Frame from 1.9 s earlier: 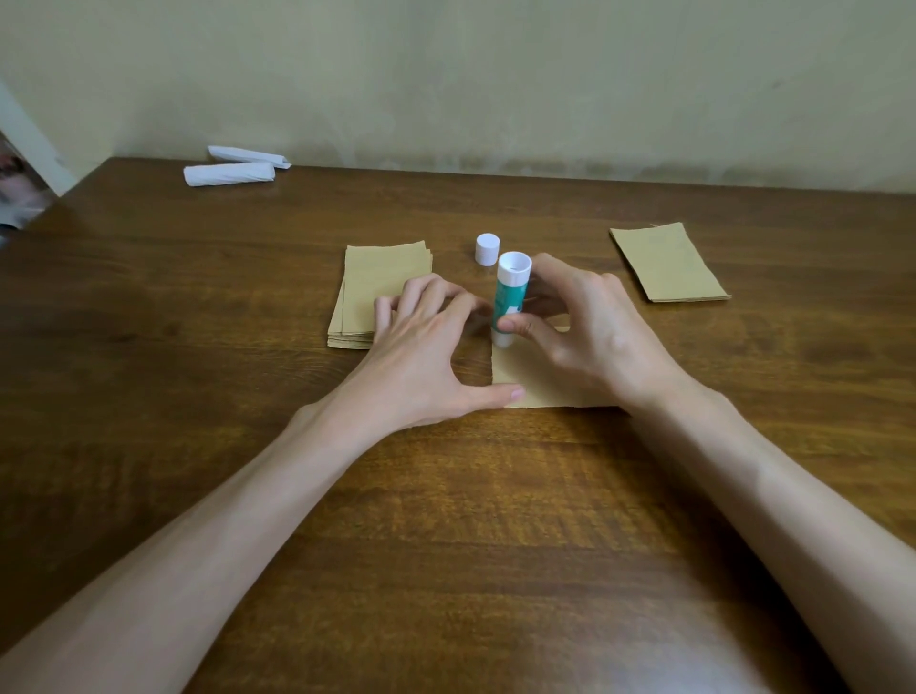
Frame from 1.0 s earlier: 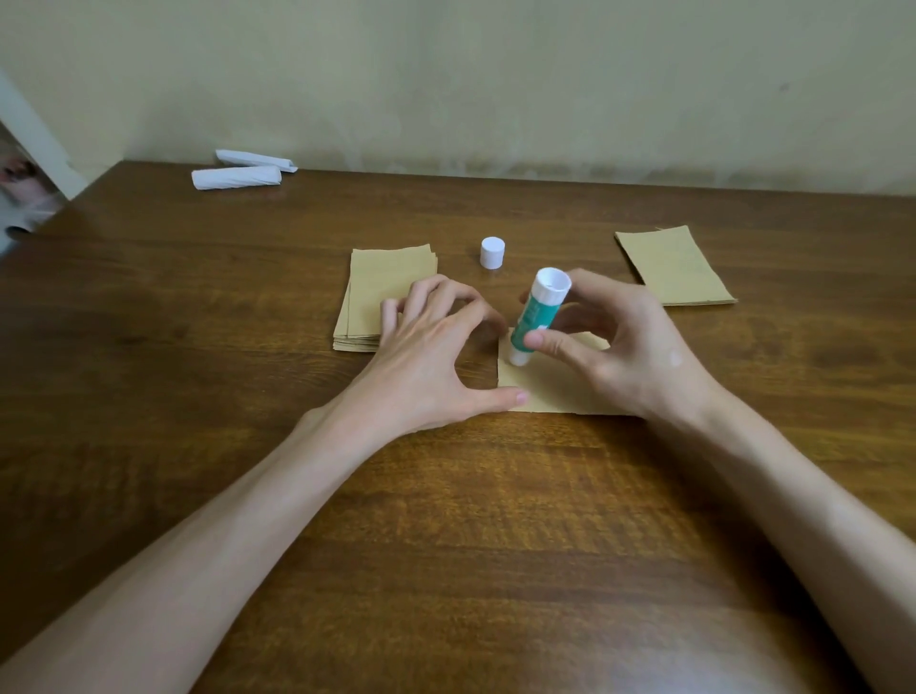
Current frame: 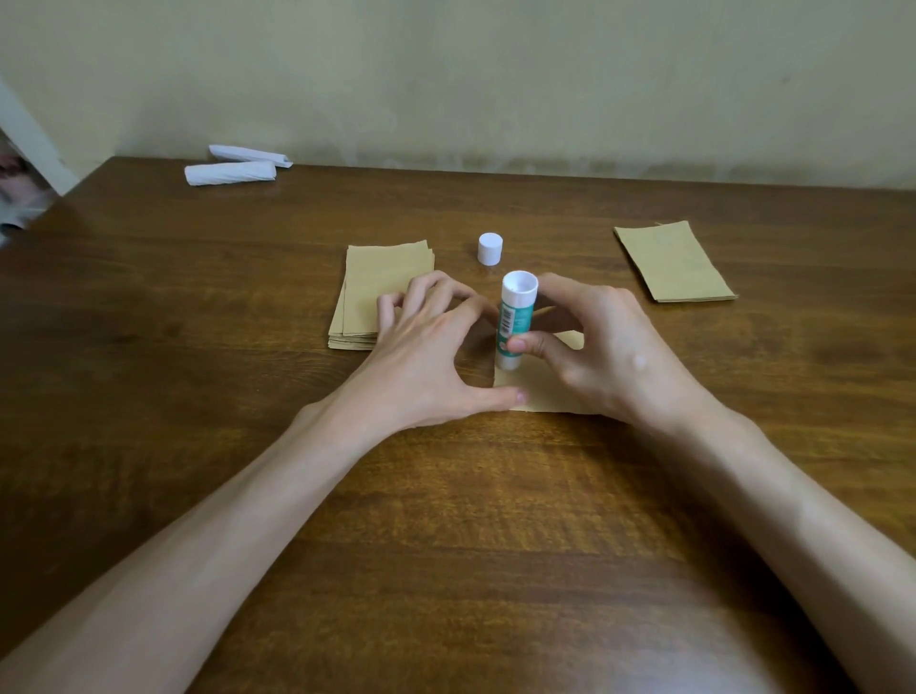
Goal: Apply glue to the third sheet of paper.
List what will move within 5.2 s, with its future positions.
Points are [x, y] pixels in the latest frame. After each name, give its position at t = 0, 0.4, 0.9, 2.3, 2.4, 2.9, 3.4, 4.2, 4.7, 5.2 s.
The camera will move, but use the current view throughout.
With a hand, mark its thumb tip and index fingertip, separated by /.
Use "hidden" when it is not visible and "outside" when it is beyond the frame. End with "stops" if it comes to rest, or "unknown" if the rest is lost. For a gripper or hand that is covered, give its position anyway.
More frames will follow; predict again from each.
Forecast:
green and white glue stick: [515, 319] [513, 295] [544, 263] [531, 296] [530, 294] [573, 285] [537, 324] [527, 291] [541, 317] [537, 314]
right hand: [513, 338]/[509, 308] [509, 314]/[503, 281] [527, 277]/[542, 249] [527, 316]/[536, 293] [527, 314]/[540, 293] [553, 304]/[563, 279] [534, 343]/[527, 324] [519, 309]/[532, 287] [523, 343]/[534, 310] [527, 340]/[537, 312]

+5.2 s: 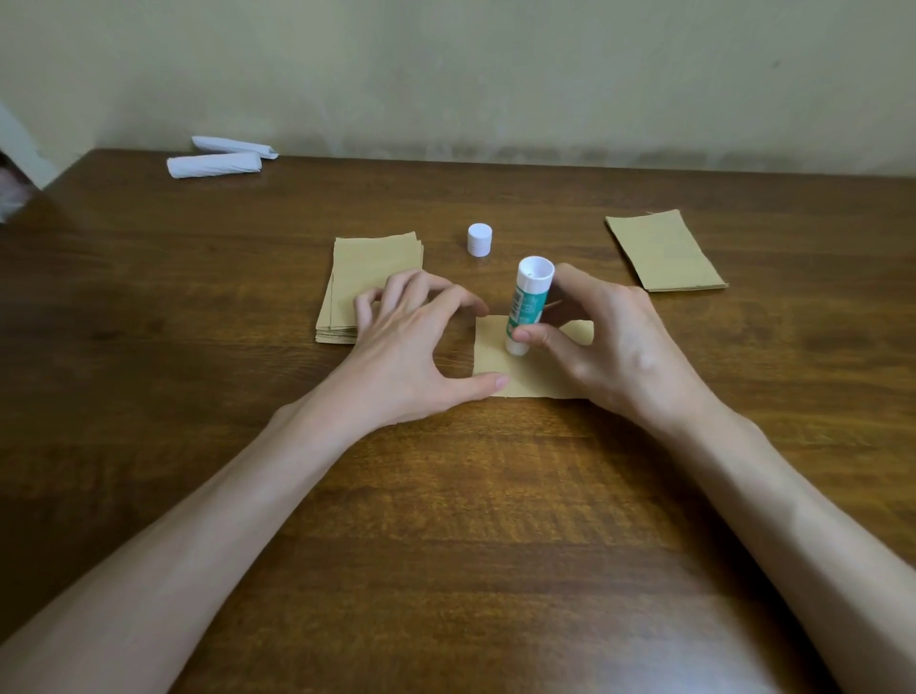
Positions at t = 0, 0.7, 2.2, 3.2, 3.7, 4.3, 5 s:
green and white glue stick: [527, 305] [528, 278] [537, 281] [585, 256] [545, 287] [545, 288] [547, 264]
single brown paper sheet: [545, 356] [545, 356] [545, 356] [547, 337] stops
left hand: [507, 375]/[486, 309] [507, 375]/[489, 307] [508, 379]/[508, 325] [544, 416]/[558, 373] [558, 435]/[566, 374] stops
right hand: [517, 331]/[526, 303] [523, 299]/[532, 272] [525, 305]/[541, 276] [567, 266]/[577, 243] [534, 311]/[541, 270] [544, 312]/[549, 291] [539, 284]/[545, 258]

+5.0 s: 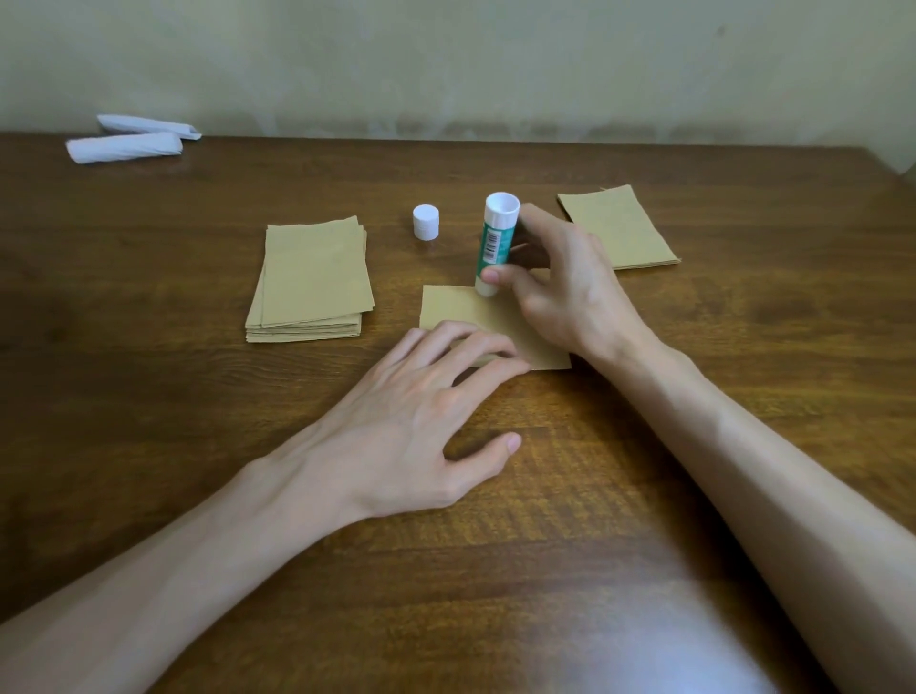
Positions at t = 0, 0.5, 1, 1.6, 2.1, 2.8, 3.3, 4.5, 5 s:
green and white glue stick: [495, 245] [497, 275] [501, 275] [496, 261] [494, 243] [489, 274] [502, 275] [499, 273] [491, 248]
right hand: [488, 267]/[493, 239] [491, 301]/[490, 268] [494, 305]/[501, 282] [490, 290]/[500, 270] [499, 270]/[498, 251] [483, 302]/[486, 272] [488, 301]/[496, 282] [485, 302]/[493, 278] [487, 271]/[490, 255]

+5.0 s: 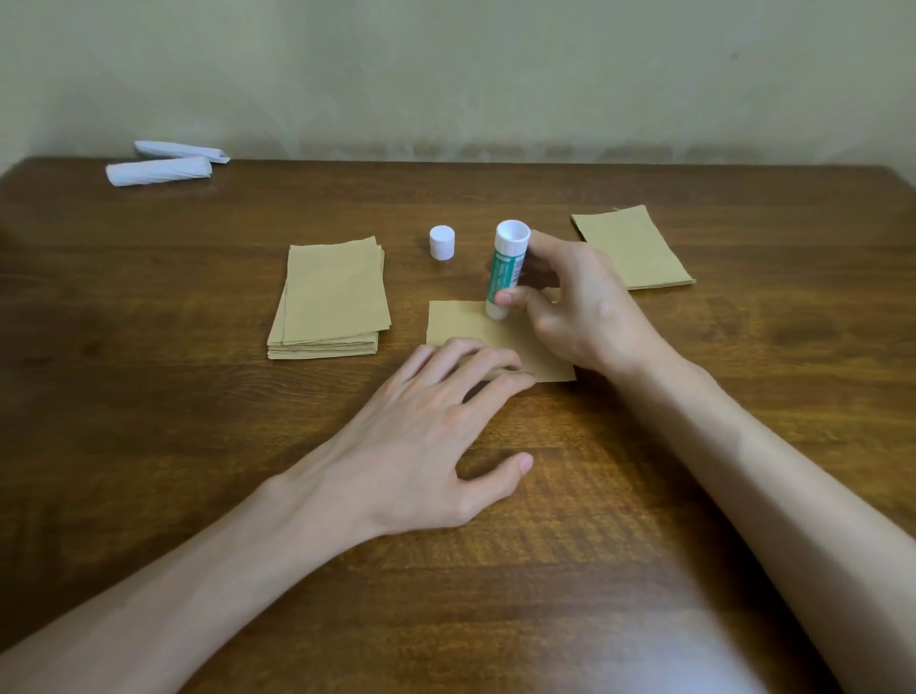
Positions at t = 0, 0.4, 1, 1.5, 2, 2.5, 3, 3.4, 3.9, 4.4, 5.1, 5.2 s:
green and white glue stick: [505, 269] [538, 243] [528, 292] [527, 269] [579, 228] [529, 289] [535, 287] [533, 265] [570, 245] [535, 295] [543, 271] [543, 267]
right hand: [501, 291]/[504, 275] [521, 263]/[527, 247] [520, 318]/[528, 293] [524, 293]/[528, 272] [557, 248]/[570, 229] [521, 315]/[518, 290] [523, 314]/[535, 291] [524, 289]/[529, 260] [543, 265]/[560, 243] [536, 321]/[527, 305] [538, 297]/[535, 273] [537, 293]/[535, 268]

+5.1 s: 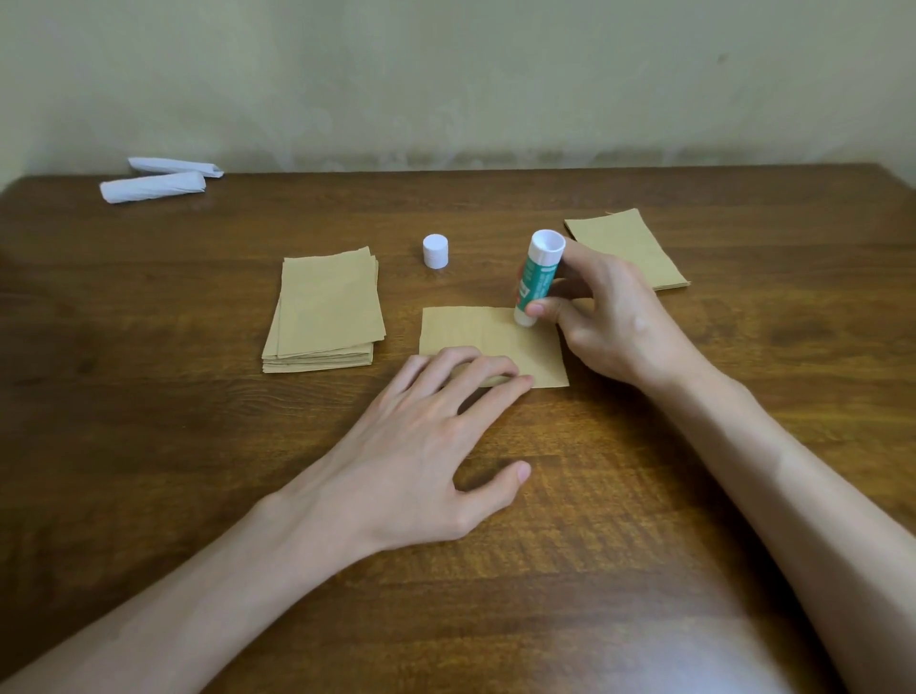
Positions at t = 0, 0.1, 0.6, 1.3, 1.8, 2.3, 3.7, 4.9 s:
green and white glue stick: [537, 278] [537, 273] [577, 244] [518, 277] [539, 256] [498, 285] [547, 297] [548, 295]
right hand: [533, 303]/[529, 280] [532, 300]/[529, 275] [554, 269]/[567, 246] [517, 302]/[511, 279] [513, 280]/[532, 256] [499, 307]/[494, 291] [540, 318]/[533, 298] [540, 318]/[542, 293]

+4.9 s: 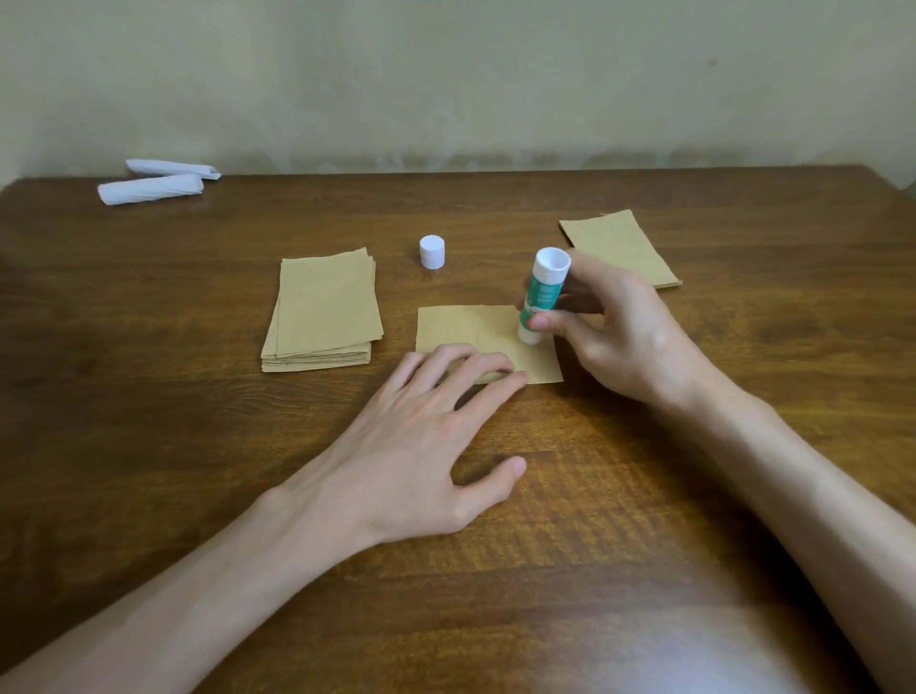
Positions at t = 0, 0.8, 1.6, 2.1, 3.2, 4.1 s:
green and white glue stick: [542, 295] [557, 288] [585, 238] [543, 300] [552, 268] [533, 275]
right hand: [535, 317]/[537, 293] [556, 312]/[555, 284] [563, 257]/[581, 235] [542, 324]/[530, 298] [542, 293]/[546, 259] [521, 299]/[530, 266]

